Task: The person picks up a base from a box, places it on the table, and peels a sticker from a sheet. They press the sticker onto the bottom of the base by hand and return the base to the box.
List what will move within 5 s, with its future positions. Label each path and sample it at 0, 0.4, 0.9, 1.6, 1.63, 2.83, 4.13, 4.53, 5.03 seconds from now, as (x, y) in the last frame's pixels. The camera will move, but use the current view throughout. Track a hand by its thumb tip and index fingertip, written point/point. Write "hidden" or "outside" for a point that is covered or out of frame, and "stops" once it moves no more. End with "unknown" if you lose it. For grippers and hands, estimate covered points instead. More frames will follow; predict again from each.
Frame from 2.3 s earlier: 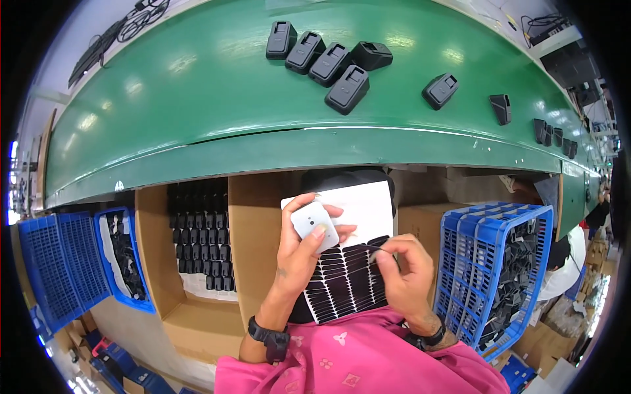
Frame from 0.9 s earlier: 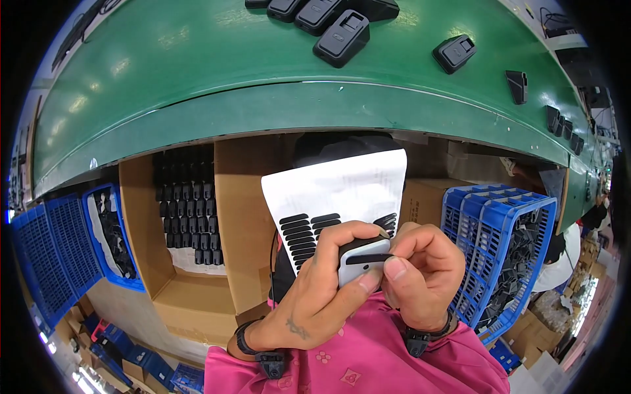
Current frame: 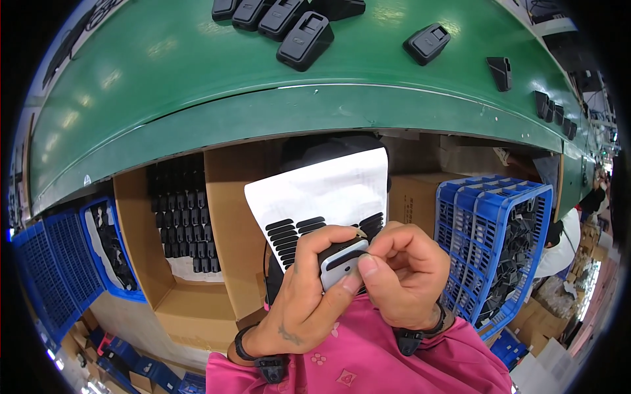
black base with grey underside: (338, 260) (334, 259) (338, 291) (274, 270) (274, 270) (322, 285) (321, 283) (312, 286) (219, 264)
white sheet of black stickers: (320, 217) (320, 217) (320, 217) (319, 227) (319, 227) (330, 226) stops
black strip sticker: (345, 259) (333, 247) hidden hidden hidden hidden hidden hidden hidden
black strip sticker: hidden hidden hidden (290, 232) (290, 232) (325, 284) (322, 281) (311, 272) hidden
right hand: (366, 262)/(371, 255) (367, 249)/(384, 248) (354, 298)/(355, 272) (314, 238)/(311, 217) (314, 238)/(311, 219) (354, 285)/(355, 275) (347, 281)/(351, 272) (342, 271)/(346, 259) (445, 164)/(432, 167)

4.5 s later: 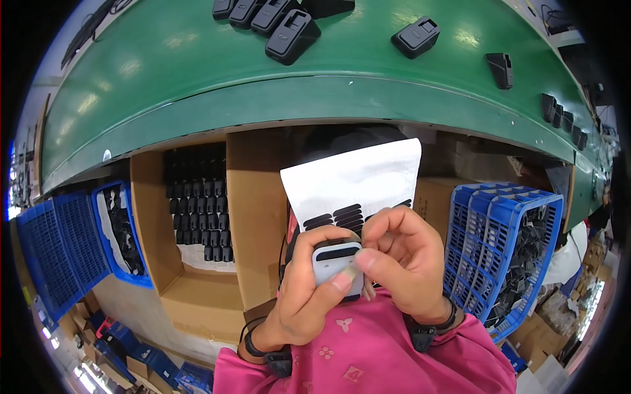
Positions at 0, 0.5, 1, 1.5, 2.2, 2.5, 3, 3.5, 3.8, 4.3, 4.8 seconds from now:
black base with grey underside: (337, 268) (239, 246) (193, 258) (205, 251) hidden hidden hidden hidden hidden hidden hidden
black base with grey underside: (293, 36) (293, 36) (293, 36) (293, 36) (293, 36) (282, 28) (375, 254) (336, 218) (368, 248) (378, 253) (378, 255)
white sheet of black stickers: (351, 207) (351, 207) (351, 207) (351, 207) (351, 207) (354, 220) (353, 213) (348, 210) stops
black strip sticker: hidden hidden hidden hidden hidden hidden hidden (432, 212) (400, 248) (386, 250) (383, 250)
left hand: (345, 273)/(338, 229) (230, 239)/(235, 230) (199, 258)/(189, 256) (207, 255)/(204, 250) (247, 122)/(228, 101) (298, 39)/(274, 11) (370, 248)/(351, 151) (349, 221)/(336, 178) (378, 263)/(371, 217) (391, 269)/(384, 223) (391, 270)/(382, 224)
right hand: (369, 252)/(373, 241) (465, 161)/(452, 163) (507, 110)/(492, 107) (517, 110)/(501, 113) (483, 126)/(466, 135) (412, 216)/(420, 202) (395, 216)/(403, 202) (440, 226)/(444, 225) (424, 247)/(427, 245) (406, 252)/(412, 249) (403, 253)/(411, 251)

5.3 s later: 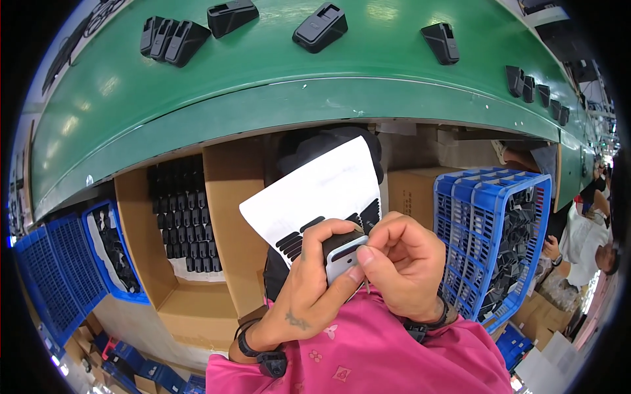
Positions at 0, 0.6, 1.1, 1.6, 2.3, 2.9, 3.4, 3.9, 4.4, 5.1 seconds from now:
black base with grey underside: (344, 257) (327, 254) (325, 291) (141, 60) outside (273, 223) (251, 219) (276, 207) (285, 220) (302, 225)
black base with grey underside: (186, 43) (186, 43) (186, 43) (284, 32) (374, 44) (403, 33) stops
black plastic base: (319, 28) (319, 28) (319, 28) (319, 28) (423, 50) (441, 48) stops
white sheet of black stickers: (317, 210) (317, 210) (317, 210) (324, 225) (330, 213) (328, 205) (323, 204) (335, 200) (327, 207) (336, 204)
black strip sticker: (344, 253) (316, 246) hidden hidden hidden (282, 256) (288, 253) (293, 249) (297, 247) hidden
left hand: (360, 269)/(345, 225) (337, 262)/(322, 218) (329, 301)/(331, 267) (137, 53)/(137, 36) outside (252, 203)/(284, 182) (237, 234)/(254, 191) (261, 227)/(276, 180) (276, 237)/(298, 184) (307, 246)/(307, 194)
right hand: (365, 252)/(374, 251) (369, 259)/(370, 256) (346, 289)/(348, 269) (352, 224)/(361, 216) (356, 215)/(364, 217) (349, 224)/(368, 199) (316, 216)/(323, 201) (330, 207)/(337, 207) (347, 202)/(353, 203) (345, 201)/(348, 199)

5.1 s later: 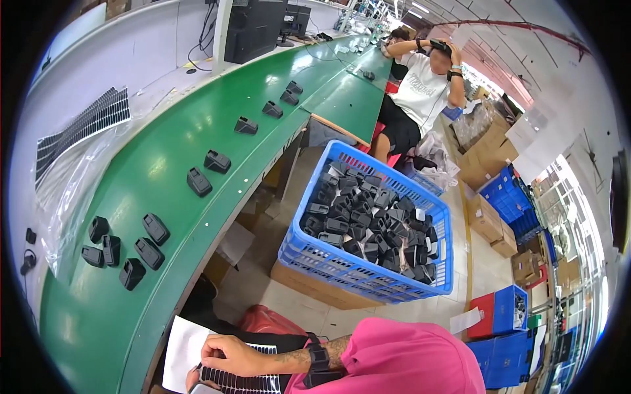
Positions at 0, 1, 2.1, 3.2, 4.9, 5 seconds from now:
black strip sticker: hidden (192, 362) hidden (205, 387) (195, 389) (194, 389)
right hand: (207, 363)/(210, 359) (203, 359)/(205, 359) (212, 367)/(215, 368) (208, 380)/(210, 376) (212, 373)/(209, 365) (214, 373)/(211, 366)

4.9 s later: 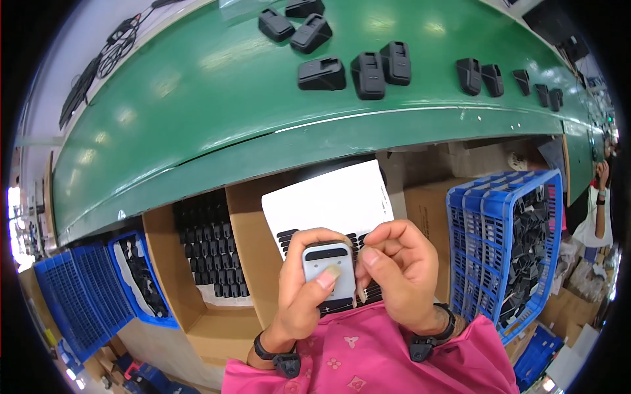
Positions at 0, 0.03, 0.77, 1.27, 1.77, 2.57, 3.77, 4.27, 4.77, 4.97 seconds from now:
black base with grey underside: (328, 276) (327, 275) (205, 301) (216, 289) hidden hidden hidden hidden hidden hidden
black base with grey underside: (321, 74) (321, 74) (321, 74) (321, 74) (321, 74) (305, 163) (334, 270) (339, 261) (336, 264) (355, 263)
white sheet of black stickers: (330, 225) (330, 225) (330, 225) (330, 225) (330, 225) (331, 240) (342, 242) (339, 238) (326, 231) (326, 231)
black strip sticker: hidden hidden hidden hidden hidden hidden (377, 240) (371, 228) (379, 243) (382, 250)
left hand: (330, 270)/(335, 234) (328, 267)/(334, 231) (211, 297)/(203, 296) (218, 292)/(216, 291) (197, 278)/(197, 279) (316, 172)/(308, 129) (353, 292)/(340, 227) (364, 282)/(348, 220) (353, 276)/(342, 237) (367, 274)/(353, 233)
right hand: (369, 255)/(371, 241) (369, 255)/(370, 242) (454, 115)/(441, 119) (473, 106)/(458, 111) (448, 127)/(436, 130) (361, 247)/(373, 227) (390, 248)/(391, 242) (382, 234)/(380, 226) (425, 229)/(421, 230) (408, 250)/(405, 256)

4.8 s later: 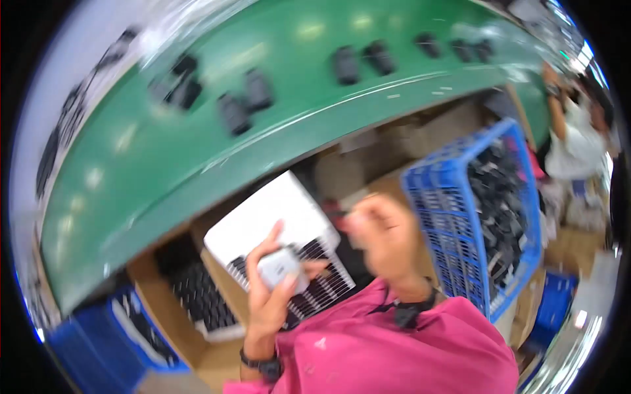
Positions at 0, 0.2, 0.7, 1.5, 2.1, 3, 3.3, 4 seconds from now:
black base with grey underside: (282, 271) (293, 267) (300, 271) (303, 273) (298, 274) (294, 279) (289, 307) (252, 286)
black strip sticker: (306, 243) (308, 249) (297, 265) (300, 267) (295, 269) (285, 280) hidden hidden
left hand: (295, 278)/(279, 245) (302, 274)/(284, 240) (309, 282)/(297, 244) (312, 285)/(300, 248) (311, 283)/(294, 248) (297, 291)/(273, 251) (300, 315)/(287, 292) (248, 291)/(261, 270)
right hand: (351, 220)/(349, 222) (331, 244)/(331, 250) (315, 260)/(317, 259) (315, 265)/(318, 261) (311, 265)/(316, 260) (316, 292)/(319, 281) (313, 304)/(307, 287) (267, 261)/(261, 246)

